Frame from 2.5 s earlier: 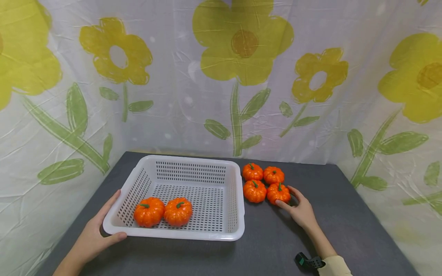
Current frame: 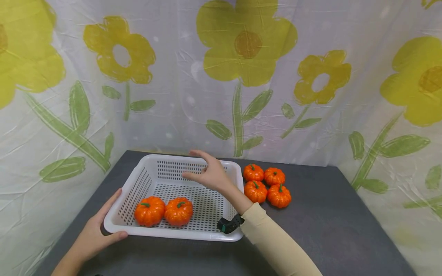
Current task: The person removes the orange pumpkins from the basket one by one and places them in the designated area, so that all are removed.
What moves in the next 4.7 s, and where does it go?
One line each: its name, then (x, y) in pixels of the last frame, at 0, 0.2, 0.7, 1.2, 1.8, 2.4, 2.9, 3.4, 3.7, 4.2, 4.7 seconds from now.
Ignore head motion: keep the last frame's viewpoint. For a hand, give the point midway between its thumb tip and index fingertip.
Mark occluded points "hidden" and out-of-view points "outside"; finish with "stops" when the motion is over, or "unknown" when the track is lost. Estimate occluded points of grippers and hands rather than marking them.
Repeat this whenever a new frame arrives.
small orange pumpkin: (178, 212) (178, 212) (178, 212) (178, 212) (179, 212) (182, 197) (186, 189) (211, 187) (230, 188) (259, 195) (266, 207)
right hand: (183, 161) (179, 168) (174, 196) (178, 206) (178, 207) (181, 194) (186, 186) (212, 185) (231, 188) (260, 195) (265, 206)

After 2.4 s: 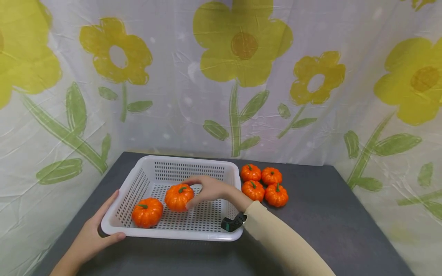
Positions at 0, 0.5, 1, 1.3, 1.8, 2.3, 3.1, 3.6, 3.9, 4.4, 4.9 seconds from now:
small orange pumpkin: (180, 197) (184, 189) (209, 187) (228, 188) (256, 194) (263, 206) (255, 213) stops
right hand: (179, 195) (184, 186) (210, 185) (229, 187) (257, 195) (262, 206) (254, 213) (254, 212) (255, 209) (255, 201) (243, 187)

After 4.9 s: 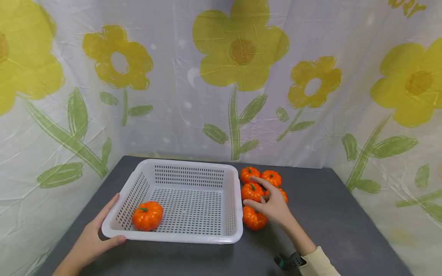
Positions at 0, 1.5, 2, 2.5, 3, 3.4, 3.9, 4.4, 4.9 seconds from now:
right hand: (243, 189) (170, 166) (155, 167) (148, 188) (149, 208) (149, 211) (149, 212) (148, 212) (146, 204)

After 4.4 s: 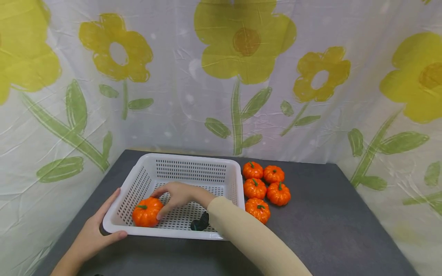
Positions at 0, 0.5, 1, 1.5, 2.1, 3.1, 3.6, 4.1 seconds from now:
small orange pumpkin: (148, 212) (145, 205) (149, 187) (170, 182) (217, 178) (284, 196) (290, 213) (285, 218)
right hand: (150, 207) (148, 199) (153, 183) (174, 179) (220, 178) (287, 199) (292, 213) (287, 217)

